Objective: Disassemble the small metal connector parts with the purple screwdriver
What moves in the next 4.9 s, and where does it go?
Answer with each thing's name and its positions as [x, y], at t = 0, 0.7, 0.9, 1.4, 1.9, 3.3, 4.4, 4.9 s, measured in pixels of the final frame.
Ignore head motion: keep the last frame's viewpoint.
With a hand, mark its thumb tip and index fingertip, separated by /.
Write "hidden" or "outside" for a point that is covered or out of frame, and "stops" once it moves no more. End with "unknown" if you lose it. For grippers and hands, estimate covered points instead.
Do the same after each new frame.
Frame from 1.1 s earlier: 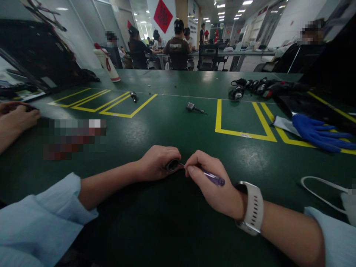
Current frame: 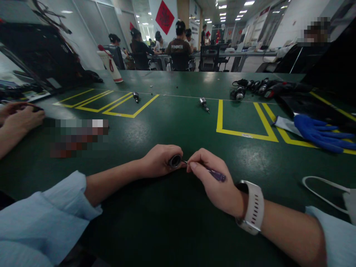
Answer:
purple screwdriver: [209, 172] [210, 168] [208, 158] [210, 163] [209, 157] [207, 164] [207, 166] [205, 159]
metal socket connector with shaft: [175, 161] [175, 160] [175, 160] [175, 159] [174, 160] [170, 153] [170, 155] [169, 157]
right hand: [193, 163]/[189, 171] [193, 160]/[190, 168] [195, 157]/[194, 161] [194, 159]/[191, 164] [196, 155]/[194, 158] [191, 158]/[185, 162] [190, 160]/[185, 167] [192, 155]/[190, 158]

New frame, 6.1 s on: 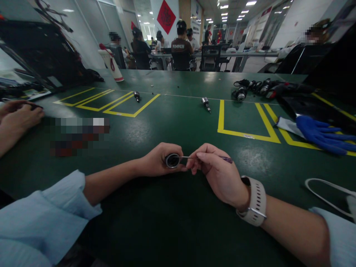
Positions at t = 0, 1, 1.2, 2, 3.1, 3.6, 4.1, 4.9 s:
purple screwdriver: [210, 158] [215, 141] [245, 113] [213, 129] [192, 161] [192, 162] [223, 160] [207, 168]
metal socket connector with shaft: [172, 160] [198, 129] [235, 108] [255, 121] stops
metal socket connector with shaft: [205, 103] [205, 103] [205, 103] [205, 103] [205, 103] [205, 105] [172, 118] [176, 154]
left hand: [185, 169]/[178, 166] [181, 151]/[181, 133] [181, 147]/[177, 141] [189, 167]/[182, 175] [193, 98]/[189, 97] [207, 105]/[207, 97] [180, 130]/[180, 111] [186, 159]/[182, 160]
right hand: [197, 155]/[196, 160] [206, 138]/[206, 139] [235, 116]/[238, 113] [205, 123]/[204, 127] [181, 152]/[178, 147] [180, 154]/[177, 151] [200, 147]/[185, 158] [192, 161]/[191, 167]

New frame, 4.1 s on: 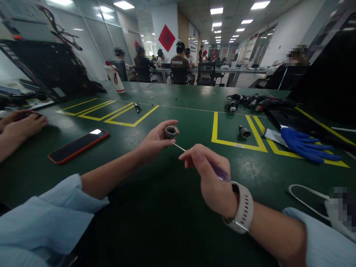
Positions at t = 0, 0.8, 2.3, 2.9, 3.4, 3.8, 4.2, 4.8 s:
purple screwdriver: [210, 166] [200, 175] [201, 162] [199, 162] [200, 162] [199, 172] [201, 161] [200, 161]
metal socket connector with shaft: [170, 133] [173, 163] [172, 161] [171, 158] stops
left hand: [177, 141]/[177, 124] [183, 167]/[179, 168] [183, 163]/[177, 165] [181, 161]/[176, 163] stops
right hand: [192, 156]/[180, 165] [187, 169]/[186, 174] [191, 161]/[194, 163] [188, 159]/[189, 161] [189, 160]/[190, 163] [186, 165]/[185, 171] [190, 160]/[191, 162] [189, 159]/[191, 161]

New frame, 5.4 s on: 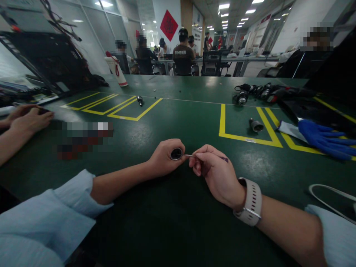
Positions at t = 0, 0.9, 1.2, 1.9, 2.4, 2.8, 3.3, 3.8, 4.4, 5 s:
purple screwdriver: [209, 157] [206, 157] [210, 159] [207, 166] [206, 161] [210, 167] [208, 159] [210, 166] [191, 167] [244, 126]
metal socket connector with shaft: [176, 154] [174, 151] [173, 150] [175, 150] [172, 149] [173, 149] [174, 152] [173, 150] [179, 154] [245, 120]
left hand: [186, 156]/[181, 158] [185, 154]/[180, 156] [186, 152]/[179, 154] [186, 150]/[180, 154] [186, 151]/[179, 153] [188, 150]/[179, 153] [186, 155]/[181, 157] [187, 152]/[180, 152] [186, 162]/[193, 136] [189, 158]/[193, 142]
right hand: [195, 156]/[197, 159] [195, 153]/[196, 155] [194, 155]/[194, 158] [191, 158]/[187, 163] [191, 156]/[189, 158] [193, 161]/[190, 164] [192, 154]/[190, 159] [194, 160]/[192, 164] [187, 166]/[181, 164] [239, 120]/[237, 121]

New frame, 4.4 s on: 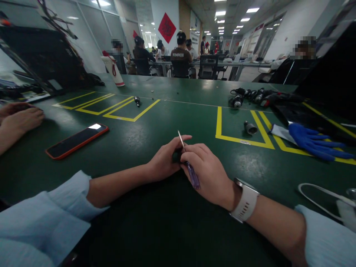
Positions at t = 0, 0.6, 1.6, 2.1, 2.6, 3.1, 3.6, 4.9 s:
purple screwdriver: [190, 168] [239, 128] [163, 228] [161, 224] [161, 221] [155, 225] [155, 232] [184, 252]
metal socket connector with shaft: [178, 155] [240, 123] [242, 127] [242, 127] [242, 127] [242, 127] [232, 128] hidden
left hand: [184, 163]/[192, 138] [187, 159]/[191, 143] outside/[213, 223] outside/[210, 216] unknown
right hand: [185, 167]/[179, 164] [235, 123]/[232, 123] [142, 260]/[149, 202] outside/[144, 200] [144, 242]/[146, 198] [153, 232]/[147, 207] [153, 235]/[147, 210] [176, 255]/[174, 238]

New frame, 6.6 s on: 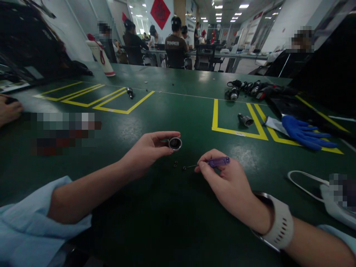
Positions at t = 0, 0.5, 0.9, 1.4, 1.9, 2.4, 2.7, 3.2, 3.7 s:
purple screwdriver: [212, 163] [210, 172] [205, 180] [202, 181] [205, 169] [209, 169] [208, 171] [204, 180] [201, 184]
metal socket connector with shaft: [175, 143] [175, 147] [175, 150] [174, 152] [170, 145] [172, 147] [172, 146] [173, 149] [174, 152]
tiny dark metal ring: [184, 168] [177, 150] hidden hidden hidden hidden hidden hidden hidden
tiny dark metal ring: [175, 164] [175, 164] [175, 164] [175, 164] [174, 165] [183, 179] [170, 167] hidden hidden
left hand: [178, 152]/[182, 135] [180, 153]/[182, 139] [181, 153]/[183, 142] [180, 152]/[183, 144] [176, 147]/[178, 137] [177, 150]/[180, 139] [178, 148]/[181, 138] [179, 151]/[183, 140] [180, 151]/[184, 144]
right hand: [201, 164]/[197, 169] [198, 173]/[189, 165] [194, 178]/[185, 172] [191, 180]/[181, 175] [194, 169]/[188, 173] [197, 169]/[193, 178] [194, 171]/[188, 174] [192, 176]/[180, 168] [192, 179]/[180, 172]

